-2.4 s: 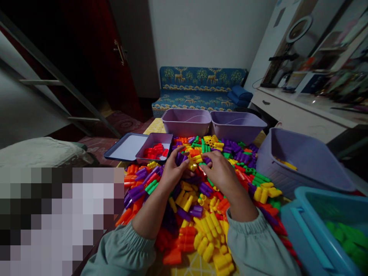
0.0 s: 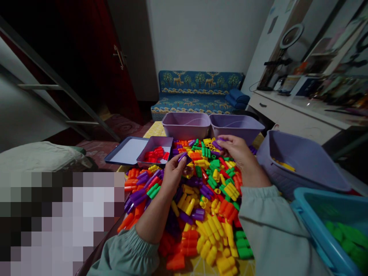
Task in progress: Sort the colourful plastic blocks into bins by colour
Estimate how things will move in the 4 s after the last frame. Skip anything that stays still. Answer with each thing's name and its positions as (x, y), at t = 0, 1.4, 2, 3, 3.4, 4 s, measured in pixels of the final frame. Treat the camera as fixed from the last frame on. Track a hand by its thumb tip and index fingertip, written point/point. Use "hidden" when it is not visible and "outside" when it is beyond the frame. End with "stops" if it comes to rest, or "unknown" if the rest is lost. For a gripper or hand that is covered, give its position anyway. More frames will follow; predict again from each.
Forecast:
purple plastic block: (182, 157) (196, 159) (232, 114) hidden hidden hidden
left hand: (189, 157)/(188, 153) (195, 162)/(195, 158) (195, 163)/(195, 160) (201, 174)/(195, 158) (196, 165)/(195, 156) (194, 161)/(194, 160)
right hand: (216, 141)/(217, 138) (198, 161)/(201, 159) (230, 118)/(232, 120) (203, 176)/(196, 160) (197, 170)/(193, 160) (196, 164)/(194, 162)

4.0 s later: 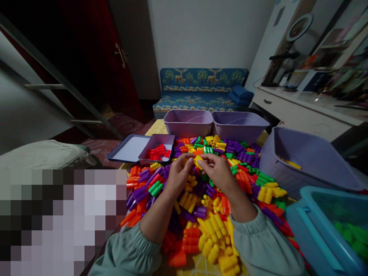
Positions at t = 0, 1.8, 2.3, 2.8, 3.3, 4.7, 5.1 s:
red plastic block: hidden (222, 174) (219, 174) (207, 163) (199, 160) stops
left hand: (195, 158)/(196, 158) (190, 167)/(194, 154) (200, 168)/(200, 163) (207, 174)/(204, 159) (201, 164)/(198, 158) (199, 162)/(198, 161) (200, 163)/(198, 161)

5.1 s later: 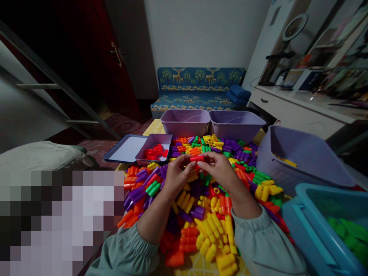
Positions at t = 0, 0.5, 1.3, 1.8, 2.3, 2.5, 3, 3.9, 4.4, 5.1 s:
red plastic block: (197, 159) (196, 159) (196, 159) (196, 159) (193, 155) (163, 146) hidden hidden hidden hidden
left hand: (197, 162)/(195, 161) (197, 162)/(195, 161) (198, 163)/(195, 161) (196, 159)/(194, 168) (194, 159)/(193, 155) (163, 148)/(168, 148) (194, 167)/(193, 159) (194, 160)/(190, 152) (194, 157)/(193, 154) (189, 154)/(194, 152)
right hand: (197, 162)/(196, 160) (197, 163)/(196, 160) (196, 163)/(196, 159) (199, 155)/(198, 161) (201, 152)/(202, 163) (210, 147)/(205, 156) (203, 167)/(201, 168) (200, 162)/(204, 160) (196, 163)/(196, 157) (202, 155)/(203, 151)

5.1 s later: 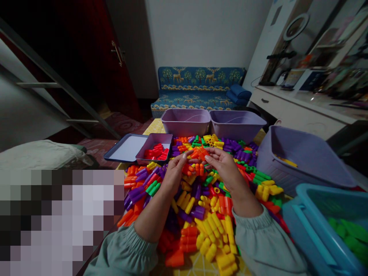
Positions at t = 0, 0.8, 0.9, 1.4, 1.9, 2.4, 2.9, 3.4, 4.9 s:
orange plastic block: (201, 154) (196, 154) (196, 154) (195, 158) (196, 156) (196, 158) (199, 107) hidden hidden
orange plastic block: (192, 156) (190, 164) (190, 164) (190, 161) (190, 160) (190, 159) (189, 113) hidden hidden
left hand: (190, 153)/(194, 152) (187, 153)/(194, 149) (189, 154)/(194, 149) (197, 162)/(195, 155) (197, 160)/(194, 157) (198, 160)/(195, 156) (192, 107)/(193, 105) (199, 122)/(198, 119) (194, 170)/(196, 164)
right hand: (203, 155)/(204, 151) (200, 158)/(199, 151) (199, 158)/(199, 151) (195, 160)/(196, 154) (195, 159)/(195, 155) (194, 161)/(193, 155) (198, 108)/(199, 108) (194, 126)/(193, 122) (200, 167)/(201, 164)

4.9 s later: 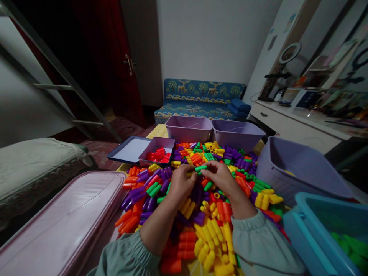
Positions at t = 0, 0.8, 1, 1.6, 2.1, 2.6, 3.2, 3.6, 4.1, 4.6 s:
green plastic block: (201, 169) (199, 161) (200, 161) hidden hidden hidden hidden hidden hidden hidden
green plastic block: hidden hidden hidden (218, 170) (218, 170) (213, 168) (209, 159) (203, 163) (202, 166) (255, 145)
left hand: (195, 174)/(197, 169) (198, 167)/(197, 171) (199, 167)/(199, 170) (199, 169)/(198, 171) (200, 171)/(200, 172) (200, 171)/(200, 171) (202, 171)/(200, 161) (199, 166)/(196, 156) (196, 166)/(193, 159) (194, 167)/(194, 160)
right hand: (201, 172)/(202, 168) (197, 166)/(196, 168) (198, 165)/(199, 166) outside/(352, 157) (223, 174)/(216, 160) (215, 174)/(211, 166) (206, 163)/(205, 160) (202, 165)/(198, 167) (198, 171)/(197, 167) (251, 143)/(250, 147)

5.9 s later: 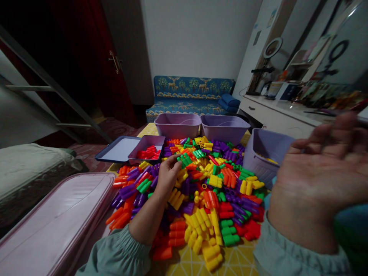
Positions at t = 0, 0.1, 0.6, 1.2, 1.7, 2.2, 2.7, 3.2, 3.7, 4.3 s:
right hand: (349, 142)/(328, 125) (284, 133)/(271, 128) (185, 151)/(183, 153) (180, 156)/(175, 157) (180, 156)/(175, 156) (189, 155)/(186, 155) (186, 161)/(185, 156) (183, 167)/(180, 164) (183, 166)/(182, 166) (181, 166)/(186, 169)

